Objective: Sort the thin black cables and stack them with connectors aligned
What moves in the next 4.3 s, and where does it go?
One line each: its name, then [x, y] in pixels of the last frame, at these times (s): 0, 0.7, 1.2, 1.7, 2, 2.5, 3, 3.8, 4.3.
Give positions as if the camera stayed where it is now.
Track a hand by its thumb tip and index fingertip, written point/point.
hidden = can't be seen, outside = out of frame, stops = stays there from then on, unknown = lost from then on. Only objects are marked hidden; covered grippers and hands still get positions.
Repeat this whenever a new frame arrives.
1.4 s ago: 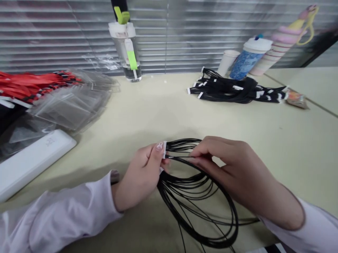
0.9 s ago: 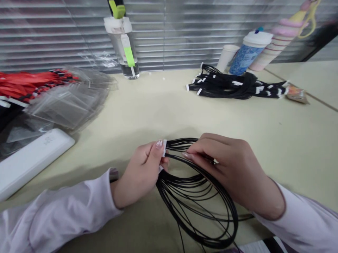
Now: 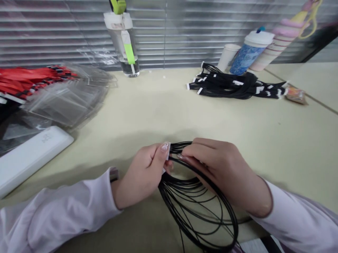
thin black cable bundle with white connectors: [195, 190] [192, 163] [193, 158] [193, 165] [193, 174] [194, 178] [194, 179] [193, 180] [193, 174]
left hand: [169, 145]/[170, 167] [157, 130]/[162, 146] [160, 131]/[161, 149] [161, 133]/[164, 151] [165, 138]/[166, 159] [166, 141]/[168, 162] [168, 143]/[169, 163] [168, 142]/[169, 160] [163, 135]/[164, 154]
right hand: [186, 159]/[187, 166] [197, 168]/[230, 168] [183, 177]/[195, 187] [223, 144]/[221, 144] [251, 115]/[244, 95] [198, 150]/[198, 156] [196, 152]/[200, 164] [193, 157]/[197, 156] [201, 145]/[219, 139]

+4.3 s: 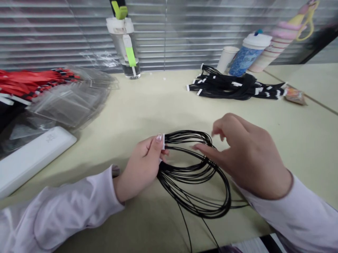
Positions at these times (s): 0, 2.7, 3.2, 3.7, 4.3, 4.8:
thin black cable bundle with white connectors: [193, 172] [195, 174] [191, 183] [190, 188] [190, 189] [189, 192]
left hand: [163, 135]/[164, 153] [164, 137]/[166, 158] [166, 140]/[167, 161] [169, 143]/[169, 165] [172, 147]/[171, 167] [173, 148]/[172, 169]
right hand: [201, 145]/[217, 138] [249, 115]/[234, 89] [194, 155]/[195, 163] [188, 157]/[188, 163] [187, 159]/[187, 166] [183, 161]/[185, 167]

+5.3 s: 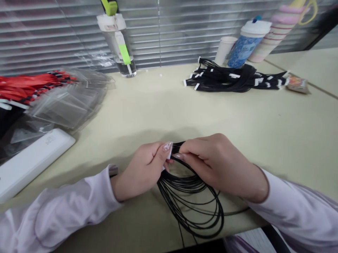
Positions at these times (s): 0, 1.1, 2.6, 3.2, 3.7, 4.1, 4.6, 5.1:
thin black cable bundle with white connectors: [188, 187] [185, 191] [187, 180] [184, 160] [185, 154] [185, 155] [187, 158] [187, 167]
left hand: [171, 145]/[171, 164] [175, 147]/[171, 167] [173, 139]/[171, 161] [156, 128]/[159, 147] [157, 129]/[158, 148] [158, 131]/[161, 149] [156, 129]/[161, 146] [162, 137]/[165, 157]
right hand: [183, 155]/[184, 164] [182, 156]/[186, 168] [187, 148]/[180, 154] [200, 151]/[214, 144] [173, 171]/[185, 183] [171, 170]/[181, 179] [206, 156]/[213, 164] [194, 140]/[188, 132]

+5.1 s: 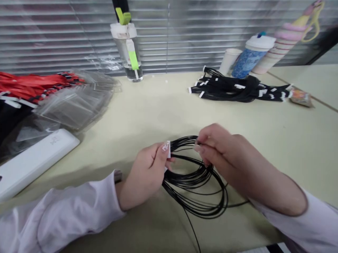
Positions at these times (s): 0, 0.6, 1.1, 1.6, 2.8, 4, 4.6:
thin black cable bundle with white connectors: [193, 177] [195, 185] [193, 191] [186, 157] [190, 179] [190, 186] [181, 148]
left hand: [168, 144]/[170, 165] [172, 149]/[173, 169] [175, 152]/[175, 172] [155, 132]/[160, 146] [165, 142]/[167, 164] [169, 146]/[170, 169] [151, 126]/[158, 140]
right hand: [201, 149]/[194, 141] [192, 157]/[191, 167] [185, 159]/[187, 169] [226, 188]/[231, 198] [196, 157]/[197, 164] [193, 163]/[186, 169] [203, 199]/[222, 203]

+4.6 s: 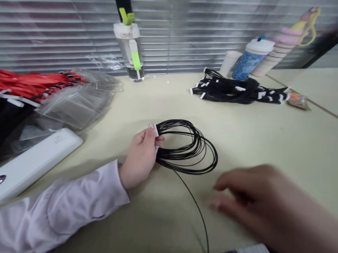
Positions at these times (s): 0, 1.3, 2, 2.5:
thin black cable bundle with white connectors: [184, 148] [190, 168] [190, 169] [187, 174]
left hand: [155, 126]/[161, 139] [165, 138]/[168, 159] stops
right hand: [206, 196]/[224, 200] [186, 144]/[191, 152] [186, 142]/[191, 152] [181, 148]/[182, 155]

